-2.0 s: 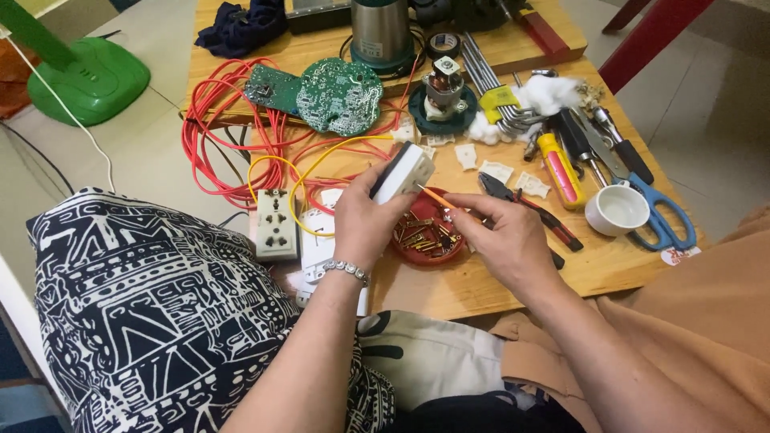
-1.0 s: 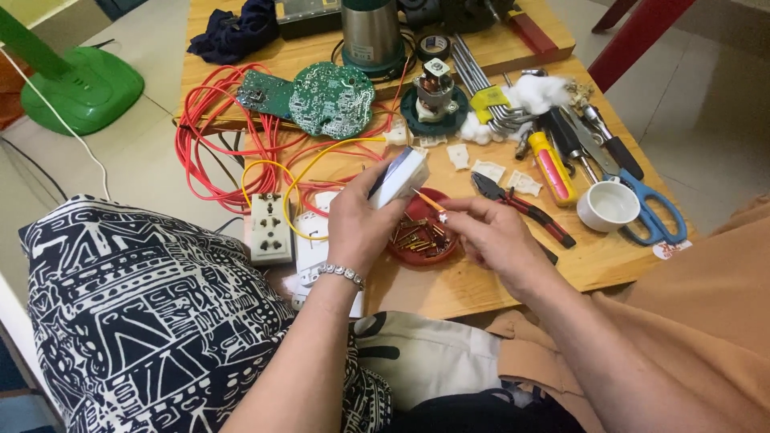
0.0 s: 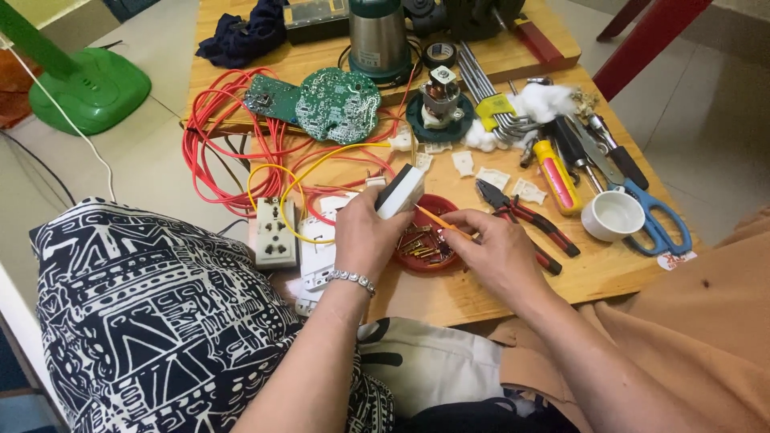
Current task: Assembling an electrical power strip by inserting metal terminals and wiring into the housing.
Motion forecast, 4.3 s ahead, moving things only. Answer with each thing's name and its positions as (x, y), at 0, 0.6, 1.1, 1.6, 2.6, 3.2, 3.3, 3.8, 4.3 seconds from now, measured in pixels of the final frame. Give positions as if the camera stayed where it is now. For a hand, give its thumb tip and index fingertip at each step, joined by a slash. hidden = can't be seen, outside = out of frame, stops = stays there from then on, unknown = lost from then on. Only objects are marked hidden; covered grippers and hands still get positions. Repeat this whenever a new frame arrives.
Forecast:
left hand: (410, 216)/(388, 187) (410, 197)/(386, 186) (411, 218)/(390, 192) (409, 216)/(389, 193) (411, 204)/(389, 180) (407, 203)/(385, 179) (408, 203)/(386, 180) (411, 204)/(388, 180) (413, 201)/(390, 178)

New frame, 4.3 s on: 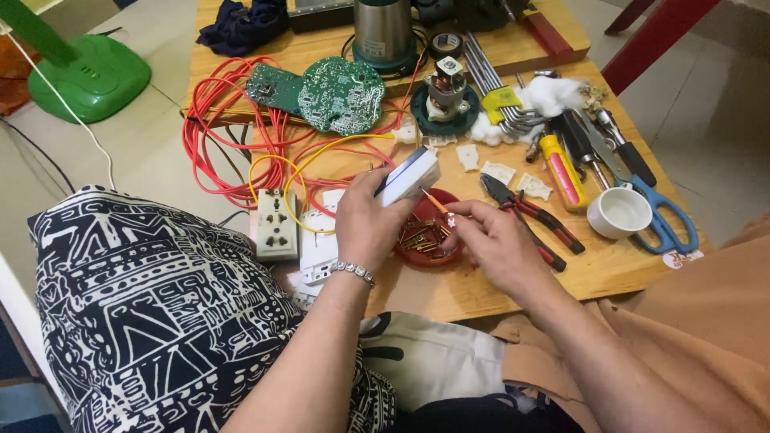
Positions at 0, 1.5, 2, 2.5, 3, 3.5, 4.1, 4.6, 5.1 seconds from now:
orange-handled screwdriver: (448, 215) (462, 229) (450, 217) (454, 217) (458, 213) (456, 214) stops
left hand: (417, 195)/(393, 173) (421, 200)/(400, 173) (422, 201)/(400, 174) (425, 209)/(403, 180) (427, 212)/(405, 179) (429, 209)/(405, 180) (424, 205)/(402, 174) (423, 203)/(400, 174) (416, 207)/(394, 180)
right hand: (456, 223)/(443, 212) (460, 215)/(452, 228) (457, 222)/(444, 215) (465, 216)/(451, 216) (469, 215)/(452, 214) (466, 216)/(450, 211) stops

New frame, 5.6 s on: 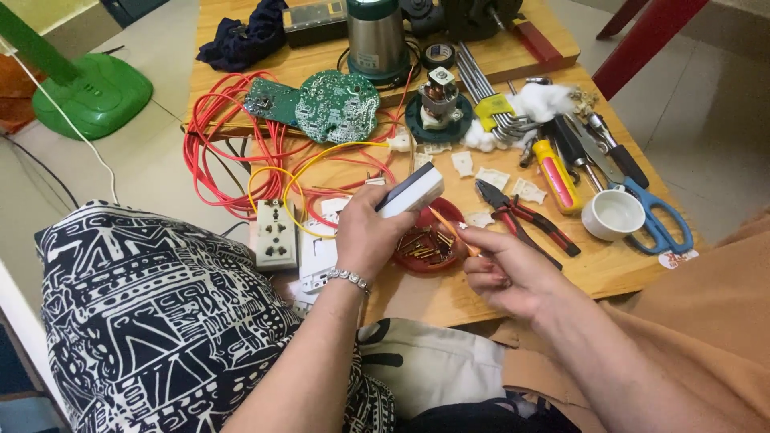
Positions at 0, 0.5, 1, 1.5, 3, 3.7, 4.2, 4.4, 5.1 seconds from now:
right hand: (453, 230)/(449, 226) (455, 240)/(448, 226) (454, 236)/(444, 223) (449, 237)/(451, 228) (478, 231)/(460, 230) (475, 238)/(459, 234) (475, 232)/(450, 230) (468, 234)/(450, 233) (459, 230)/(456, 233)

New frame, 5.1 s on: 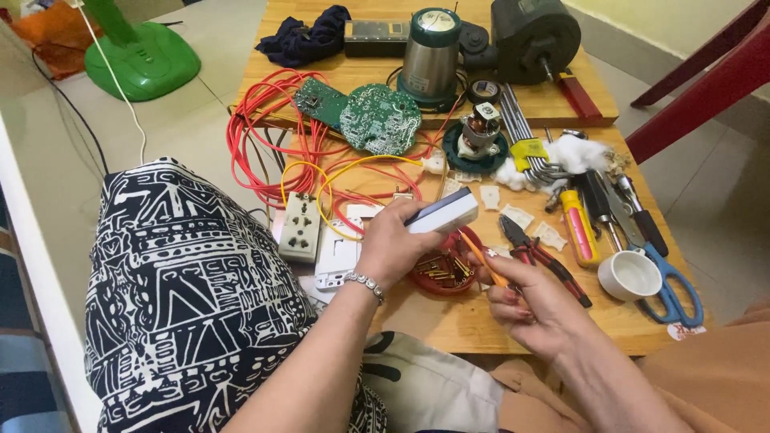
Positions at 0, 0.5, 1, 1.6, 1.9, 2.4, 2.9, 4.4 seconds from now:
white power strip with black back: (442, 213) (441, 212) (439, 207) (441, 210) (443, 212) (444, 213) (442, 215) (537, 232)
orange-handled screwdriver: (484, 261) (483, 261) (476, 250) (487, 258) (489, 262) (492, 265) (489, 266) (547, 289)
left hand: (446, 241)/(437, 212) (441, 242)/(436, 216) (442, 235)/(433, 204) (449, 235)/(436, 208) (447, 239)/(437, 210) (443, 242)/(437, 215) (445, 245)/(434, 211) (489, 278)/(486, 231)
right hand: (482, 254)/(478, 257) (493, 260)/(469, 255) (476, 261)/(473, 248) (491, 255)/(478, 249) (492, 253)/(481, 251) (502, 252)/(480, 258) (502, 251)/(490, 252) (570, 217)/(555, 217)

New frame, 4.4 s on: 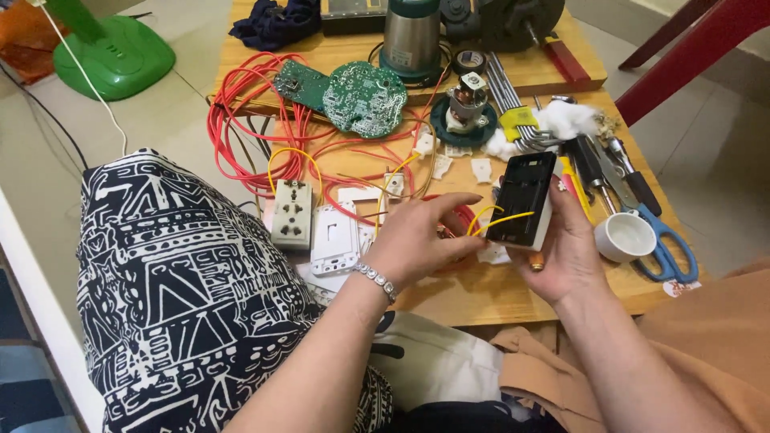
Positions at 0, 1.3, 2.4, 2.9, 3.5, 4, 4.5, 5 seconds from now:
white power strip with black back: (523, 200) (460, 189) (491, 163) (507, 163) (469, 175) (447, 187) (381, 145) (311, 173)
orange-handled screwdriver: (537, 256) (512, 230) (520, 231) (516, 235) (494, 245) (477, 252) stops
left hand: (478, 250)/(473, 203) (479, 216)/(456, 181) (469, 266)/(465, 231) (415, 203)/(416, 194) (389, 215)/(399, 192) (437, 165)/(425, 184) (397, 146)/(371, 141) (313, 162)/(274, 170)
right hand: (555, 182)/(541, 183) (511, 185)/(499, 173) (517, 185)/(508, 188) (531, 184)/(511, 195) (491, 198)/(474, 204) (465, 207)/(450, 209) (466, 212)/(451, 200) (467, 218)/(456, 203)

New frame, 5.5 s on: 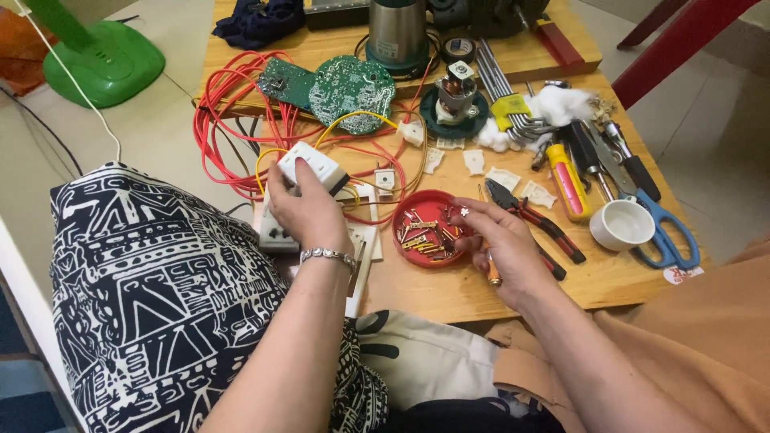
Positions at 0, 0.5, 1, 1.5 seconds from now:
left hand: (300, 160)/(274, 163) (343, 164)/(327, 140) (383, 209)/(399, 172) (378, 203)/(386, 187)

